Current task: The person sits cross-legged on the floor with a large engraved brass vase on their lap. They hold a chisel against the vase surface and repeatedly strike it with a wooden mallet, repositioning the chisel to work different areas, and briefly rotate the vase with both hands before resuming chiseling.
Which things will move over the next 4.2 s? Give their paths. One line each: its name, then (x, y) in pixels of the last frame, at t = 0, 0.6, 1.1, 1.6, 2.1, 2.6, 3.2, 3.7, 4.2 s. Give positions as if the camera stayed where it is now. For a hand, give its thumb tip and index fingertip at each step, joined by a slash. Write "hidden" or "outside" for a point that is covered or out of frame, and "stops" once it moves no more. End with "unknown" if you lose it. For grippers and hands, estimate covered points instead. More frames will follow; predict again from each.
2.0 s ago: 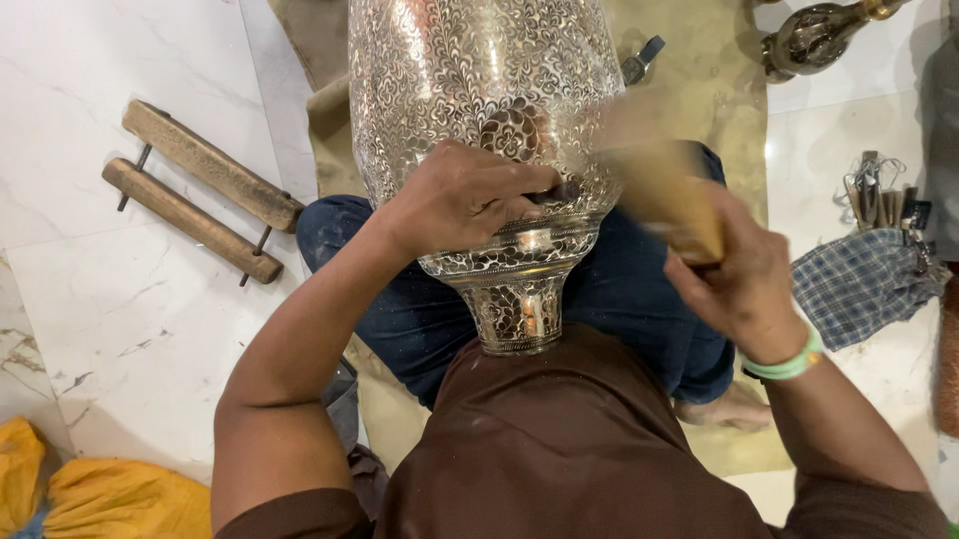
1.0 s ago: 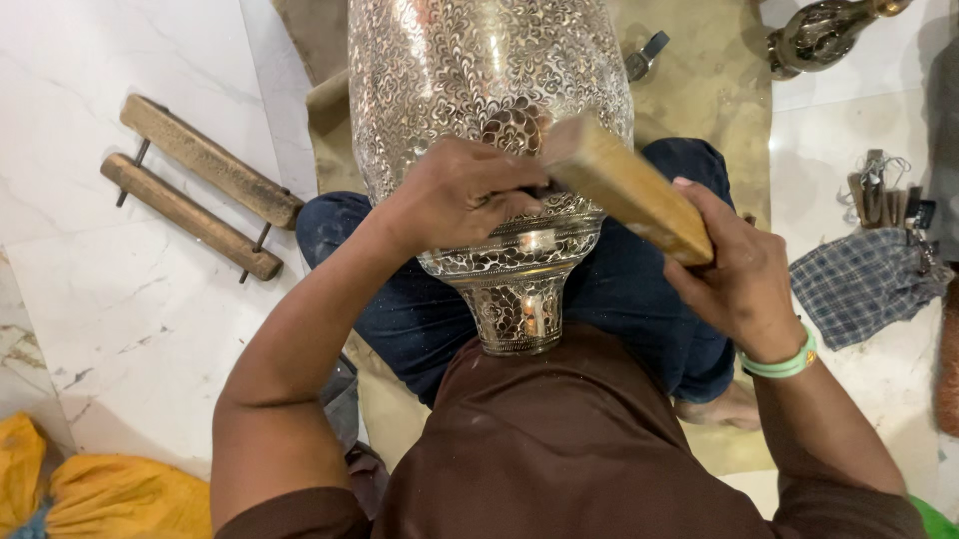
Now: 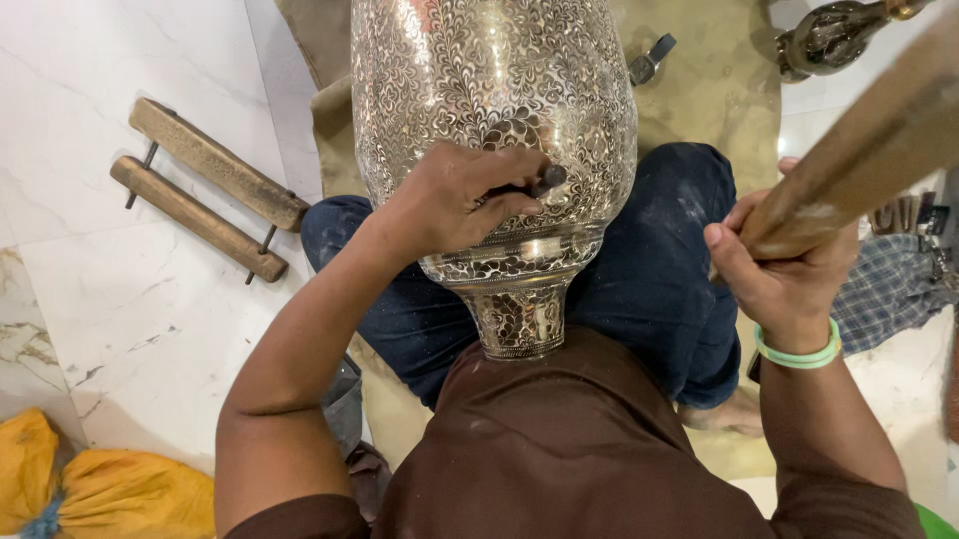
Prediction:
wooden mallet: (854, 157) (651, 195) (861, 167) (664, 191) (754, 169) (668, 194) (688, 199) (665, 210) (697, 206)
dark metal chisel: (539, 181) (523, 191) (548, 192) (542, 193) (554, 182) (550, 188) (565, 186) (554, 194) (519, 160)
left hand: (540, 206)/(547, 166) (543, 215)/(537, 182) (539, 214)/(554, 172) (546, 210)/(555, 174) (547, 209)/(554, 170) (551, 209)/(562, 168) (550, 209)/(564, 170) (549, 213)/(564, 180) (526, 194)/(522, 174)
right hand: (720, 236)/(781, 182) (730, 241)/(708, 177) (744, 214)/(811, 147) (723, 241)/(718, 181) (715, 235)/(759, 151) (724, 254)/(719, 187) (708, 255)/(730, 188) (712, 268)/(713, 202) (690, 274)/(719, 209)

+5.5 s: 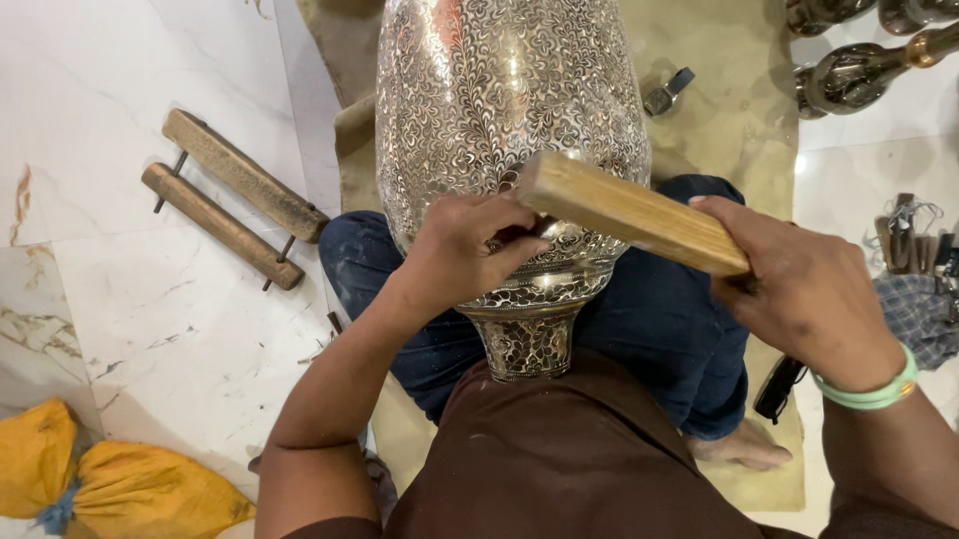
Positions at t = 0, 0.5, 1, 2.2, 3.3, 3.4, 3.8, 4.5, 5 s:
wooden mallet: (637, 214) (713, 208) (698, 163) (770, 162) (776, 182) (693, 223) (690, 209) (769, 121) (717, 103)
dark metal chisel: (527, 228) (527, 208) (545, 211) (557, 206) (567, 208) (564, 208) (544, 201) (544, 205) (537, 195)
left hand: (545, 249)/(538, 222) (539, 238)/(531, 207) (546, 241)/(543, 202) (561, 236)/(556, 195) (560, 231)/(564, 194) (559, 231)/(562, 196) (552, 227)/(550, 187) (546, 231)/(543, 196) (546, 227)/(535, 190)
right hand: (728, 278)/(710, 206) (652, 259)/(687, 234) (705, 240)/(730, 175) (740, 268)/(752, 175) (734, 285)/(745, 200) (742, 285)/(744, 205) (745, 273)/(748, 200) (712, 242)/(711, 150) (705, 206)/(723, 118)

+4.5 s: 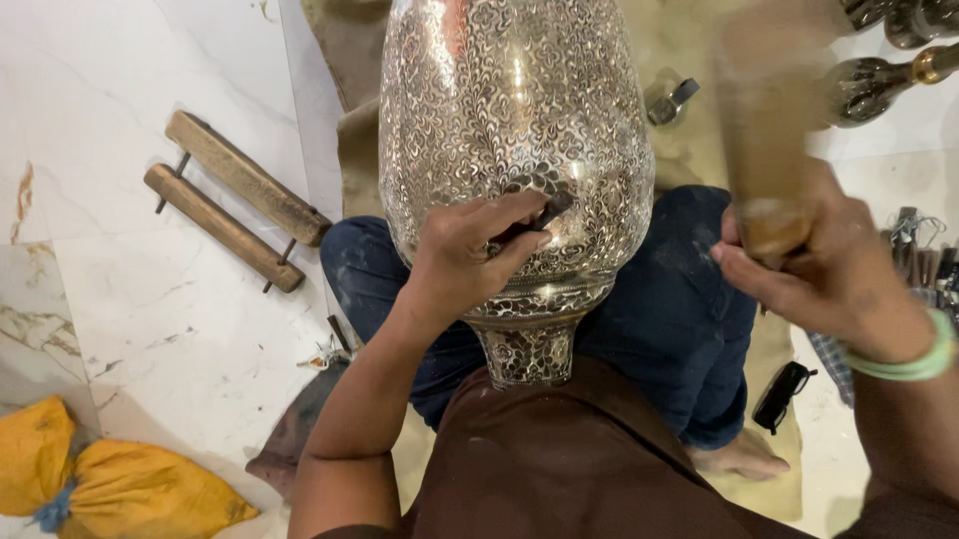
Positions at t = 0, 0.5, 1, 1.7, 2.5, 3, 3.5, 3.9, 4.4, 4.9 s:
wooden mallet: (772, 135) (720, 116) (645, 137) (679, 186) (708, 184) (693, 209) (787, 95) (632, 136) (643, 141) (621, 162)
left hand: (547, 239)/(544, 204) (546, 235)/(537, 198) (556, 231)/(546, 204) (561, 229)/(553, 202) (563, 232)/(557, 192) (562, 236)/(563, 195) (550, 231)/(539, 194) (544, 238)/(535, 202) stops
right hand: (712, 253)/(713, 162) (706, 218)/(726, 131) (724, 209)/(703, 137) (755, 239)/(744, 148) (766, 254)/(751, 173) (763, 258)/(760, 163) (709, 213)/(716, 168) (714, 219)/(676, 128) (703, 211)/(694, 141) (711, 209)/(680, 137)

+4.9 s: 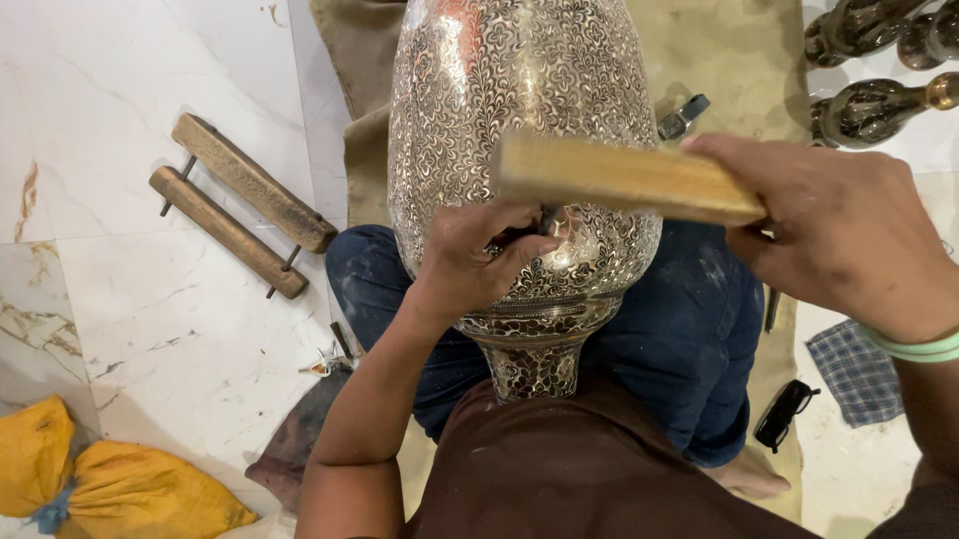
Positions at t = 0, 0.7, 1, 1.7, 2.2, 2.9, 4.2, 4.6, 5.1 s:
wooden mallet: (629, 177) (770, 120) (702, 191) (696, 211) (757, 186) (689, 120) (728, 141) (719, 180) (730, 187)
dark metal chisel: (539, 220) (557, 211) (563, 213) (556, 222) (558, 221) (540, 205) (548, 203) (555, 201) (560, 205)
left hand: (554, 246)/(540, 212) (561, 237)/(554, 200) (565, 239)/(562, 201) (560, 242)/(562, 202) (553, 243)/(554, 210) (538, 236)/(534, 193) (546, 236)/(545, 195) (551, 235)/(552, 196) (556, 233)/(561, 190)
right hand: (719, 226)/(690, 154) (735, 245)/(727, 175) (765, 259)/(751, 200) (768, 270)/(766, 178) (748, 278)/(748, 189) (711, 245)/(702, 166) (732, 265)/(731, 203) (735, 267)/(736, 182) (748, 273)/(750, 193)

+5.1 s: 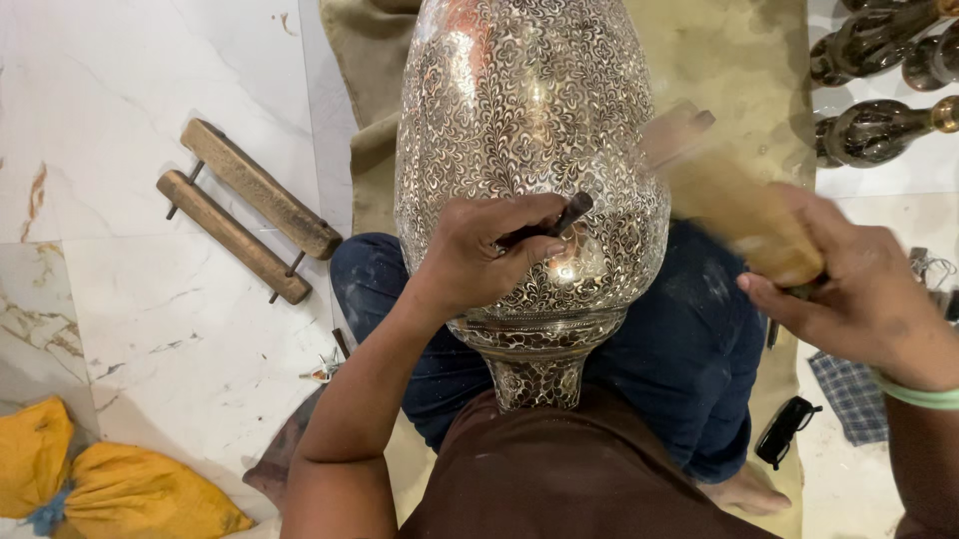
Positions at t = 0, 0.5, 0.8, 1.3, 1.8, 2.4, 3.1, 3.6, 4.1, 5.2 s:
wooden mallet: (734, 202) (696, 224) (694, 226) (703, 111) (610, 168) (593, 155) (659, 108) (667, 156) (677, 164) (721, 196)
dark metal chisel: (565, 217) (564, 223) (568, 221) (537, 203) (508, 213) (515, 207) (527, 199) (535, 198) (543, 195) (571, 199)
left hand: (560, 245)/(566, 203) (559, 246)/(566, 208) (556, 248)/(565, 208) (541, 240)/(534, 194) (527, 234)/(513, 212) (531, 235)/(517, 194) (543, 230)/(527, 192) (547, 231)/(533, 187) (552, 229)/(541, 191) (560, 236)/(574, 193)
right hand: (751, 288)/(754, 209) (750, 295)/(744, 209) (754, 292)/(749, 200) (697, 232)/(701, 144) (723, 207)/(667, 129) (681, 194)/(655, 116) (757, 208)/(703, 118) (780, 213)/(724, 128) (771, 220)/(744, 121) (718, 273)/(737, 238)

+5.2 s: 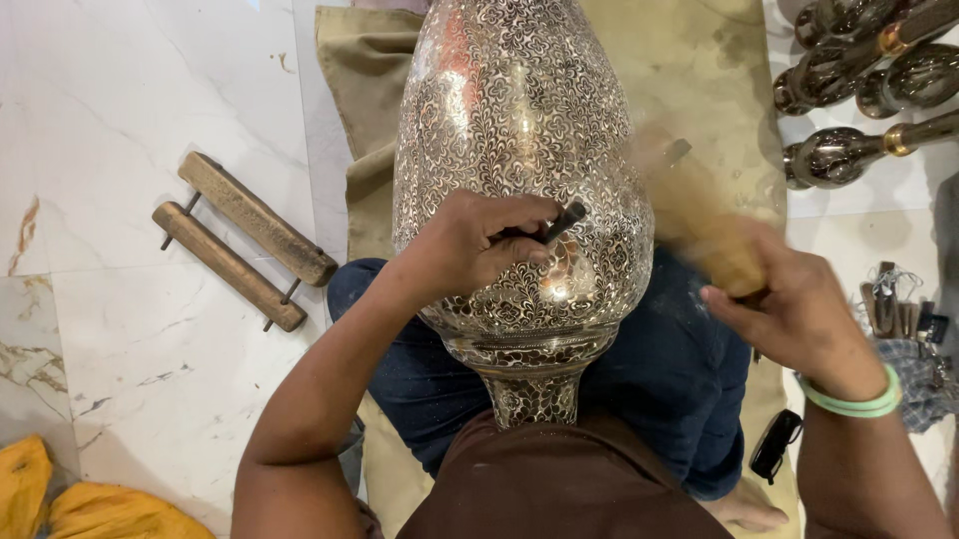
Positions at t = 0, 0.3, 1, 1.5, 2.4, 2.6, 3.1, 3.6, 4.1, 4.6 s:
wooden mallet: (701, 217) (772, 214) (829, 238) (726, 213) (717, 224) (713, 230) (732, 235) (769, 247) (846, 293) (691, 276)
dark metal chisel: (560, 223) (564, 228) (569, 226) (568, 220) (581, 222) (584, 224) (591, 226) (592, 229) stops
left hand: (550, 258)/(563, 217) (543, 262)/(555, 217) (554, 266)/(570, 214) (557, 257)/(569, 211) (569, 255)/(582, 213) (573, 255)/(587, 212) (574, 256)/(591, 219) (569, 257)/(593, 224) (580, 256)/(610, 222) (570, 262)/(601, 222)
right hand: (703, 291)/(719, 257) (708, 304)/(721, 231) (723, 276)/(769, 202) (713, 290)/(735, 255) (706, 297)/(733, 222) (712, 302)/(735, 230) (727, 303)/(747, 272) (720, 317)/(743, 251) (694, 341)/(747, 280) (688, 361)/(718, 292)

